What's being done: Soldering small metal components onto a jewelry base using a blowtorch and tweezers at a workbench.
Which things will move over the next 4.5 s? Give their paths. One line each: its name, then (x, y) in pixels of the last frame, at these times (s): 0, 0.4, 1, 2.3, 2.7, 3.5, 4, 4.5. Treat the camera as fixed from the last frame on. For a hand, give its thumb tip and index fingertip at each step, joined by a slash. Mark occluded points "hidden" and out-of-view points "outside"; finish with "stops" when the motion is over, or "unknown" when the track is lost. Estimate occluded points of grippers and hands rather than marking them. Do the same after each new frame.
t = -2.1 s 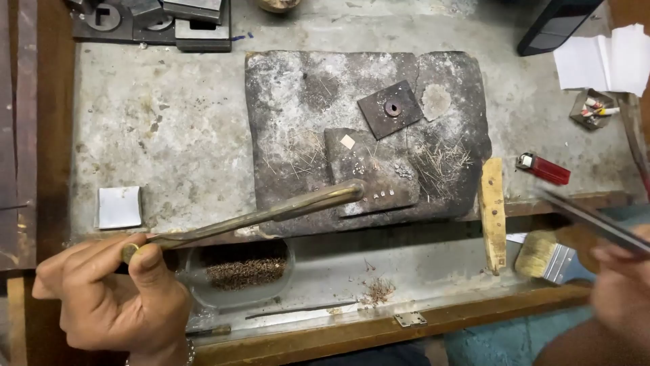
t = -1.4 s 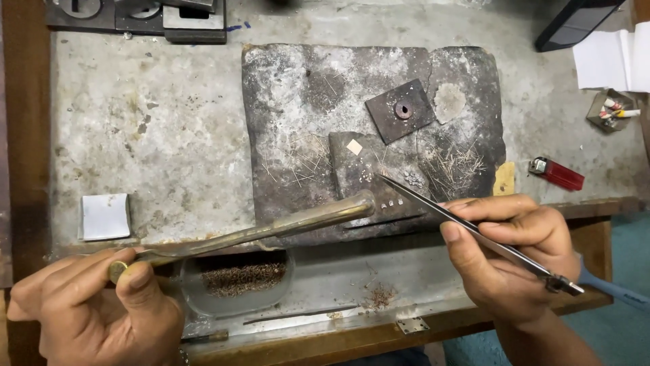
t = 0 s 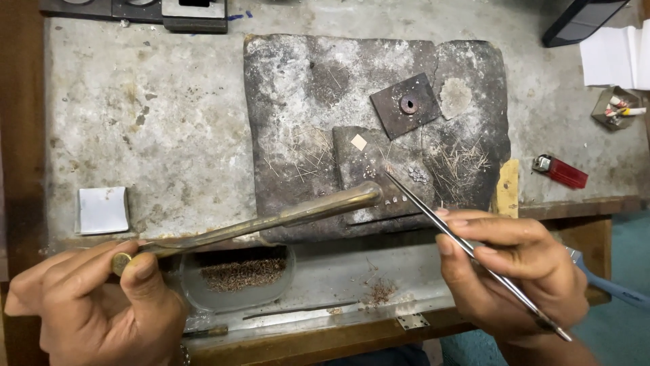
brass blowtorch: (254, 225) (264, 220) (274, 233) (271, 234) (279, 235) (281, 237) (286, 235) (289, 235)
long steel tweezers: (476, 255) (490, 284) (478, 256) (473, 250) (479, 260) stops
left hand: (141, 252)/(117, 255) (158, 243)/(134, 245) (171, 245)/(146, 242) (163, 252)/(143, 250) (169, 251)/(150, 246) (169, 251)/(151, 247) (168, 243)/(155, 242) (174, 243)/(161, 241)
right hand: (444, 251)/(471, 255) (471, 285)/(504, 288) (474, 264)/(496, 264) (467, 260)/(490, 258) (469, 268)/(492, 266) (466, 271)/(490, 265) stops

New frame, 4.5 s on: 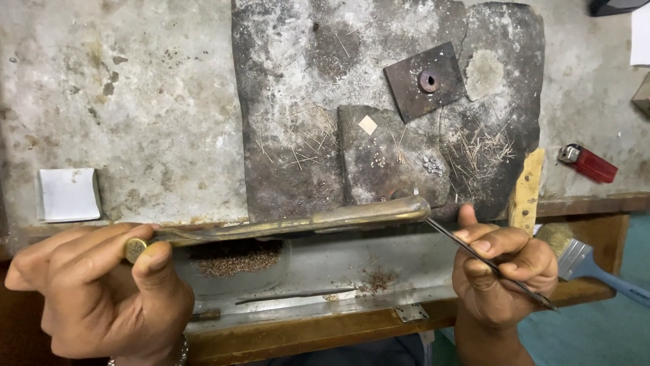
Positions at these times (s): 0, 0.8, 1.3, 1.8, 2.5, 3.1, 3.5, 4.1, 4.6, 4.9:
brass blowtorch: (282, 228) (281, 228) (253, 223) (278, 230) (252, 224) (253, 224) (254, 222) (255, 219) (255, 218) (257, 214)
long steel tweezers: (491, 263) (489, 265) (480, 259) (485, 264) (479, 262) (481, 259) (501, 246) (508, 233) (505, 232) (503, 250)
left hand: (147, 238)/(133, 234) (142, 238)/(129, 236) (118, 250)/(105, 241) (141, 245)/(126, 238) (118, 249)/(107, 239) (121, 249)/(110, 238) (122, 247)/(103, 240) (128, 241)/(106, 241) stops
right hand: (474, 272)/(504, 270) (473, 273)/(502, 272) (473, 275)/(502, 273) (473, 275)/(502, 273) (471, 276)/(501, 276) (474, 271)/(505, 271) (494, 254)/(526, 259) (491, 239)/(532, 244) (486, 235)/(527, 244) (478, 254)/(520, 256)

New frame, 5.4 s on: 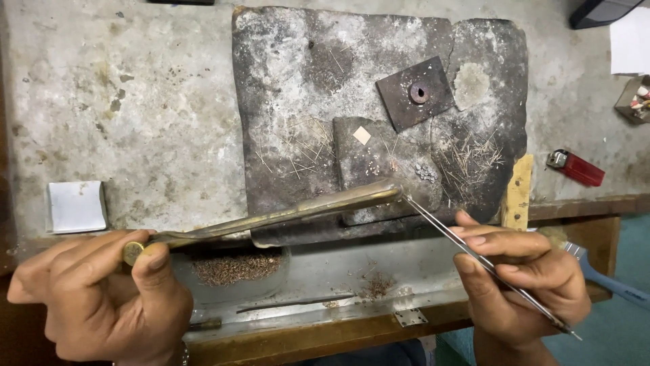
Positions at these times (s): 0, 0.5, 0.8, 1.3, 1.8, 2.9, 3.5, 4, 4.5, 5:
brass blowtorch: (267, 219) (277, 218) (287, 229) (290, 233) (290, 233) (292, 233) (282, 229) (254, 226) (254, 228) (259, 226)
long steel tweezers: (493, 267) (503, 277) (501, 257) (492, 263) (490, 263) (489, 264) (485, 263) (477, 258) (498, 251) (497, 241)
left hand: (155, 239)/(128, 239) (160, 234)/(145, 239) (160, 244)/(150, 239) (167, 246)/(154, 238) (170, 250)/(153, 242) (170, 241)/(156, 239) (163, 247)/(146, 242) (135, 249)/(118, 246) (128, 253)/(112, 248) (137, 253)/(117, 253)
right hand: (463, 264)/(501, 272) (485, 277)/(523, 291) (492, 264)/(520, 269) (482, 272)/(510, 273) (479, 273)/(508, 273) (478, 275)/(506, 273) (478, 277)/(506, 275) (477, 275)/(507, 275) (480, 253)/(521, 259) (479, 241)/(519, 248)

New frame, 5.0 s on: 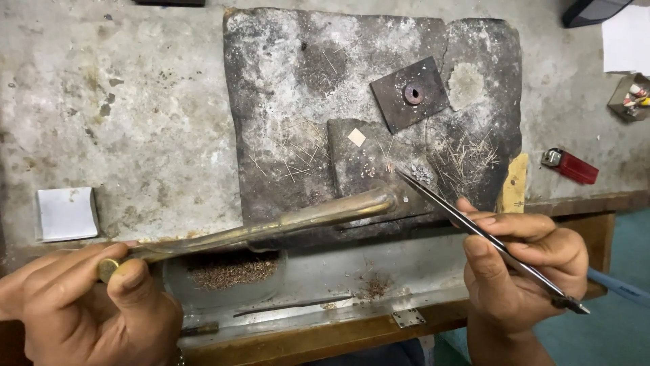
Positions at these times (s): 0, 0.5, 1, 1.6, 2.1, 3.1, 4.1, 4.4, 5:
brass blowtorch: (254, 231) (259, 228) (262, 230) (266, 218) (293, 236) (299, 238) stops
long steel tweezers: (493, 242) (486, 264) (483, 262) (495, 283) (492, 258) (492, 259) (491, 264) stops
left hand: (128, 261)/(108, 261) (139, 257)/(116, 258) (141, 255)/(116, 254) (150, 249)/(125, 250) (172, 254)/(157, 246) (182, 254)/(161, 248) (189, 251)/(171, 246) stops
right hand: (475, 242)/(514, 249) (457, 253)/(503, 273) (452, 251)/(497, 272) (473, 282)/(516, 299) (488, 269)/(516, 274) (484, 269)/(513, 272) (480, 272)/(510, 274) stops

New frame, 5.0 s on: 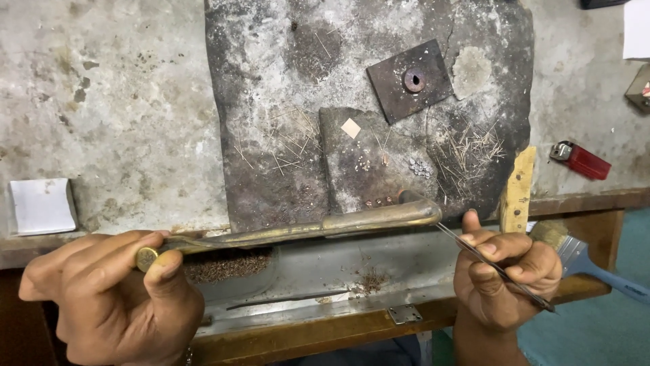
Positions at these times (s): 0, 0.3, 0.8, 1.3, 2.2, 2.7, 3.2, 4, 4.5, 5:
brass blowtorch: (294, 232) (296, 232) (252, 223) (272, 229) (277, 229) (259, 225) (278, 231) (284, 232) (248, 225) (235, 224)
long steel tweezers: (494, 265) (494, 266) (482, 256) (486, 261) (486, 262) (481, 260) (486, 264) (486, 265) (475, 255) (474, 255)
left hand: (167, 246)/(149, 244) (166, 247)/(150, 241) (126, 252)/(116, 246) (142, 251)/(122, 246) (149, 247)/(129, 245) (129, 251)/(112, 247) (152, 249)/(131, 243) (158, 246)/(138, 240) (123, 251)/(113, 244) (97, 260)/(90, 249)

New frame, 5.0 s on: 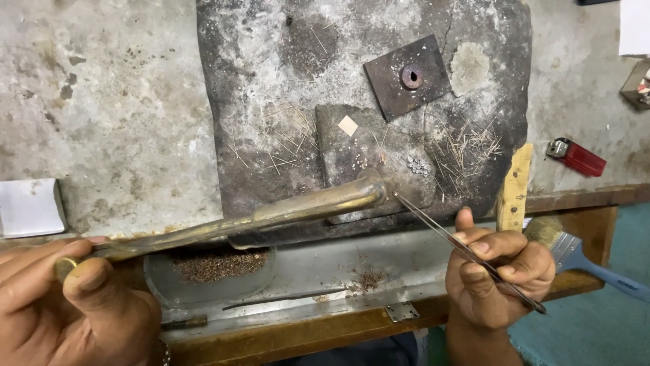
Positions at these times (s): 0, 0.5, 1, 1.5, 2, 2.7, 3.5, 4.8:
brass blowtorch: (230, 226) (215, 226) (203, 223) (234, 212) (237, 224) (243, 233) (245, 239) (235, 233)
long steel tweezers: (471, 254) (481, 254) (505, 250) (491, 229) (494, 238) (473, 234) stops
left hand: (86, 265)/(79, 253) (65, 272)/(67, 255) (46, 277)/(41, 266) (90, 244)/(88, 249) (96, 254)/(75, 256) (107, 250)/(86, 250) (101, 259)/(84, 255) (86, 262)/(74, 254)
right hand: (474, 272)/(504, 275) (483, 270)/(513, 273) (482, 248)/(536, 262) (463, 224)/(510, 243) (490, 246)/(525, 249) (475, 246)/(504, 243) stops

